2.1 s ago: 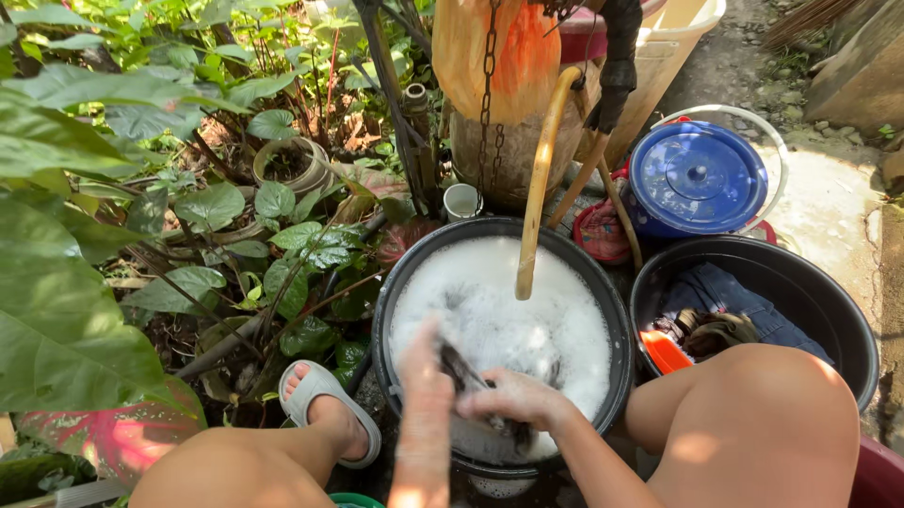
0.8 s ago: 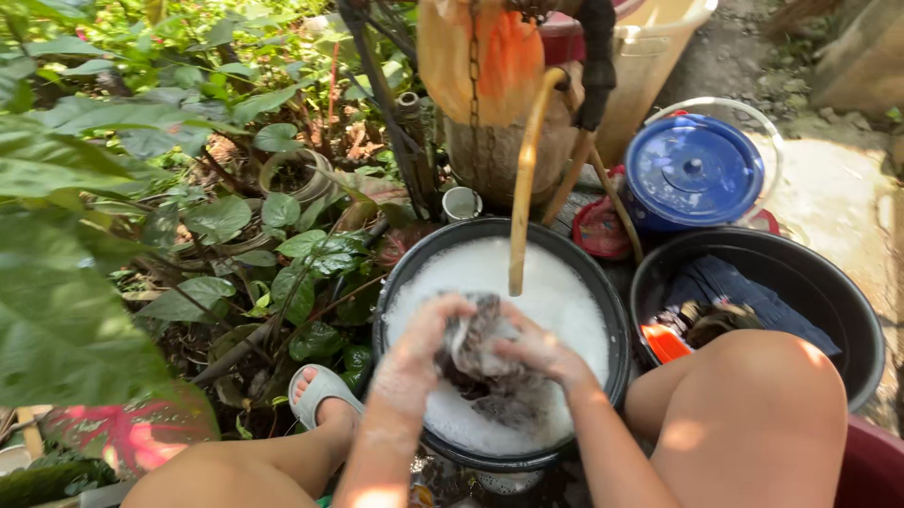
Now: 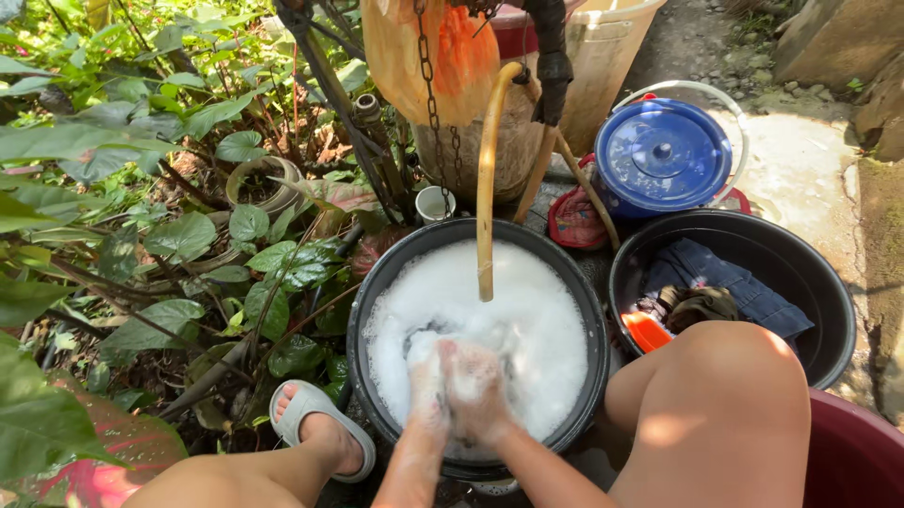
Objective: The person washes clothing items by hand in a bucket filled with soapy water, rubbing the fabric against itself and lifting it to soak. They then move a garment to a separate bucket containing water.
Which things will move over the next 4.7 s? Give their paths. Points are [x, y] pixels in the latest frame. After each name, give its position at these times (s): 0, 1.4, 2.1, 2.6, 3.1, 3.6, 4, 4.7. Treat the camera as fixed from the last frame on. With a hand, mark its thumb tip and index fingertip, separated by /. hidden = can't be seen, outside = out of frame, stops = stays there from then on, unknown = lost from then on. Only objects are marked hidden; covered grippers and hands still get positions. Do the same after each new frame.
dark printed garment: [455, 356] [460, 353] [445, 364] [454, 344] [436, 332] [450, 353] [462, 350] [464, 356]
left hand: [446, 330]/[464, 330] [420, 315]/[441, 320] [388, 312]/[395, 309] [462, 342]/[477, 341] [380, 300]/[412, 290] [460, 345]/[479, 343] [423, 312]/[450, 315] [487, 333]/[494, 336]
right hand: [466, 320]/[469, 325] [521, 316]/[516, 303] [463, 356]/[459, 318] [473, 317]/[460, 332] [435, 395]/[436, 358] [476, 335]/[450, 343] [489, 360]/[480, 312] [489, 319]/[487, 324]

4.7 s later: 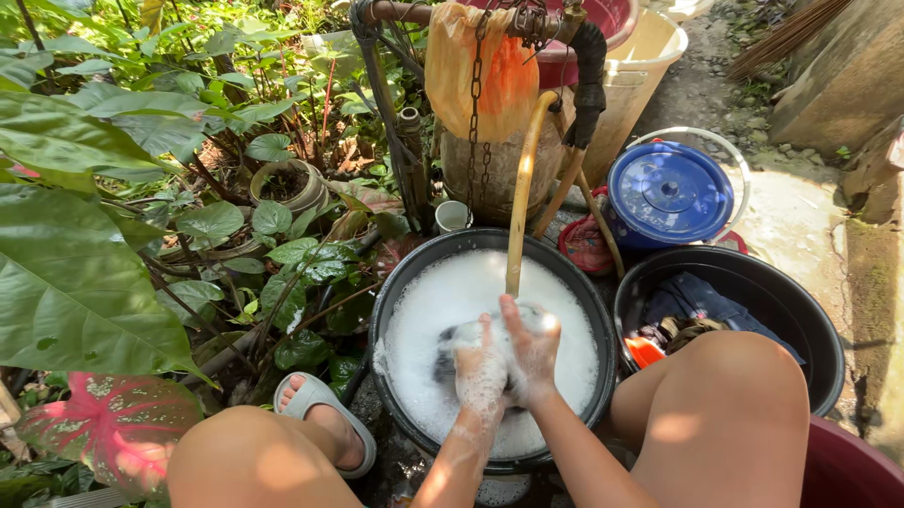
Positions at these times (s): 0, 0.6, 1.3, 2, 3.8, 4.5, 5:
dark printed garment: [473, 353] [477, 342] [475, 343] [461, 350] [525, 204] [465, 337] [452, 341]
left hand: [496, 334]/[501, 338] [486, 266]/[484, 267] [458, 342]/[471, 346] [392, 299]/[400, 287] [484, 156]/[500, 131] [475, 409]/[460, 388] [353, 263]/[396, 282]
right hand: [501, 318]/[498, 324] [486, 310]/[475, 273] [467, 330]/[469, 321] [460, 345]/[445, 301] [578, 170]/[569, 176] [503, 424]/[492, 416] [483, 337]/[466, 318]

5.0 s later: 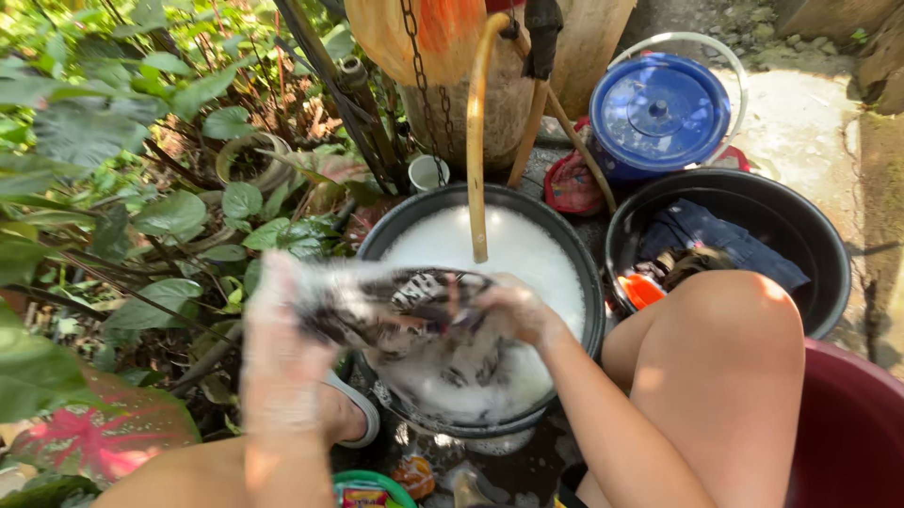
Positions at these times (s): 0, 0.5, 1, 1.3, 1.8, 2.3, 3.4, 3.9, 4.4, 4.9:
dark printed garment: [421, 325] [446, 330] [450, 336] [448, 346] [448, 323] [420, 327] [408, 317] [408, 338] [431, 331] [423, 315]
left hand: [290, 257]/[345, 271] [405, 298]/[430, 311] [438, 314]/[407, 257] [452, 330]/[426, 305] [453, 333]/[439, 306] [367, 284]/[400, 281] [332, 266]/[359, 265] [435, 311]/[432, 302] [366, 289]/[399, 289] [365, 267]/[402, 267]
right hand: [459, 314]/[442, 295] [408, 338]/[413, 335] [449, 302]/[446, 310] [444, 310]/[441, 314] [443, 317]/[437, 307] [417, 320]/[408, 304] [472, 302]/[461, 287] [422, 321]/[430, 313] [531, 287]/[526, 293] [452, 321]/[449, 294]

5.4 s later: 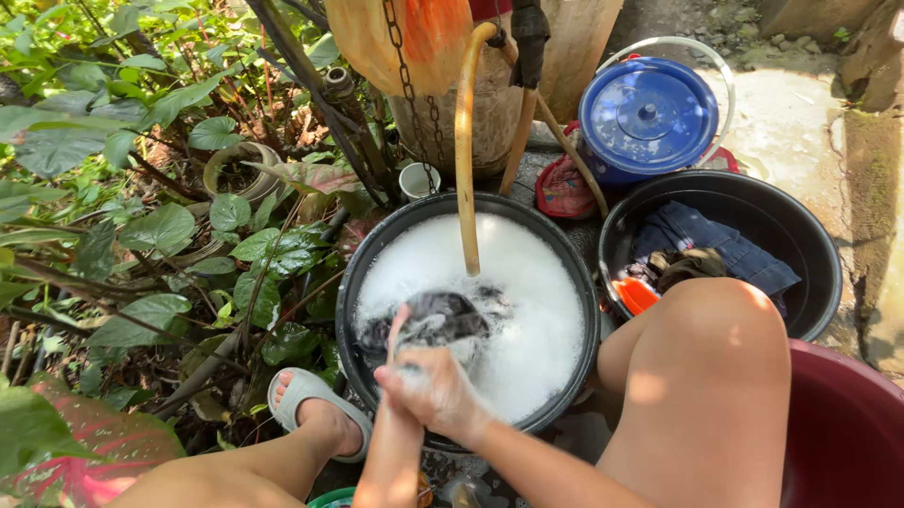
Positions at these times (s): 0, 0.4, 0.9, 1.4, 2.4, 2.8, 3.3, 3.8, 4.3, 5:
dark printed garment: [428, 327] [439, 353] [448, 345] [451, 349] [429, 338] [467, 362] [429, 348] [411, 330] [431, 353] [379, 293]
left hand: [402, 302]/[435, 300] [422, 306]/[434, 312] [468, 393]/[465, 392] [400, 306]/[422, 315] [354, 304]/[376, 300] [441, 311]/[462, 313] [413, 290]/[426, 289] [373, 280]/[411, 280] [405, 300]/[391, 287] [134, 177]/[225, 179]
right hand: [432, 325]/[421, 326] [455, 289]/[458, 295] [523, 389]/[531, 383] [482, 317]/[474, 313] [468, 306]/[448, 302] [442, 334]/[437, 338] [437, 322]/[415, 290] [375, 332]/[375, 313] [427, 274]/[423, 262] [481, 290]/[443, 250]

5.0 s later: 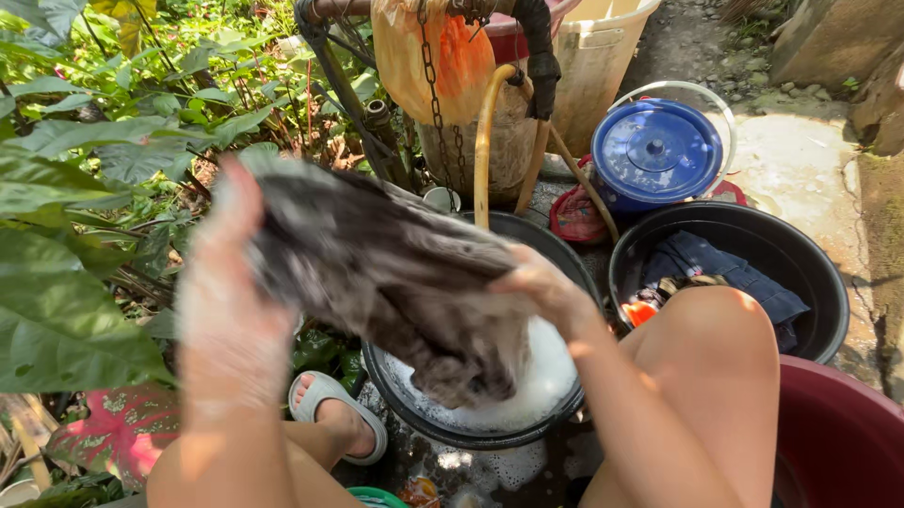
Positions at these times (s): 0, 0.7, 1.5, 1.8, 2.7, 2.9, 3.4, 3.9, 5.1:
dark printed garment: [403, 279] [443, 360] [447, 358] [454, 375] [448, 346] [441, 358] [448, 348] [442, 354] [459, 352]
left hand: [244, 171]/[299, 178] [434, 310]/[450, 321] [426, 326]/[454, 332] [443, 319]/[466, 328] [426, 326]/[436, 331] [451, 335]/[461, 337] [410, 330]/[420, 330] [413, 324]/[426, 325] [453, 382]/[450, 377]
right hand: [487, 289]/[456, 254] [409, 304]/[417, 303] [425, 351]/[422, 350] [450, 310]/[452, 321] [416, 368]/[409, 352] [428, 326]/[431, 352] [529, 299]/[530, 307] [462, 357]/[450, 326] [514, 386]/[507, 362]

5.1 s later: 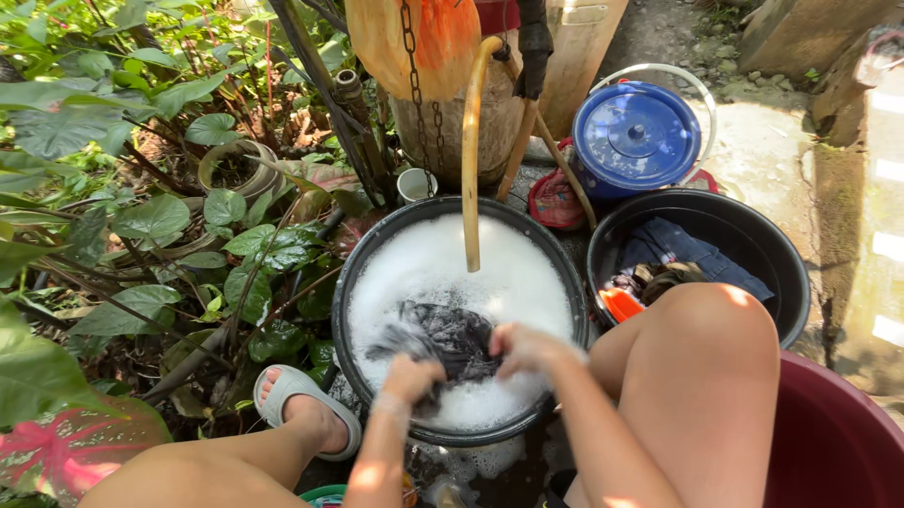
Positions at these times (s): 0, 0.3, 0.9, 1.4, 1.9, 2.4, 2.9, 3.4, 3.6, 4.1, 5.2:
dark printed garment: [445, 341] [449, 340] [449, 345] [436, 337] [471, 349] [477, 359] [450, 345] [443, 336] [435, 348] [438, 329] [456, 228]
left hand: [439, 372]/[435, 367] [457, 370]/[456, 381] [394, 313]/[406, 311] [442, 325]/[457, 329] [404, 302]/[419, 305] [449, 324]/[459, 336] [458, 306]/[462, 311] [417, 288]/[437, 295] [435, 295]/[453, 298] [448, 279]/[450, 267] [333, 134]/[339, 126]
right hand: [502, 376]/[494, 351] [486, 366]/[491, 364] [464, 332]/[462, 325] [448, 332]/[450, 324] [515, 313]/[502, 313] [463, 324]/[464, 333] [480, 288]/[427, 286] [415, 334]/[423, 312] [448, 305]/[452, 294] [471, 240]/[437, 254] [542, 171]/[536, 147]

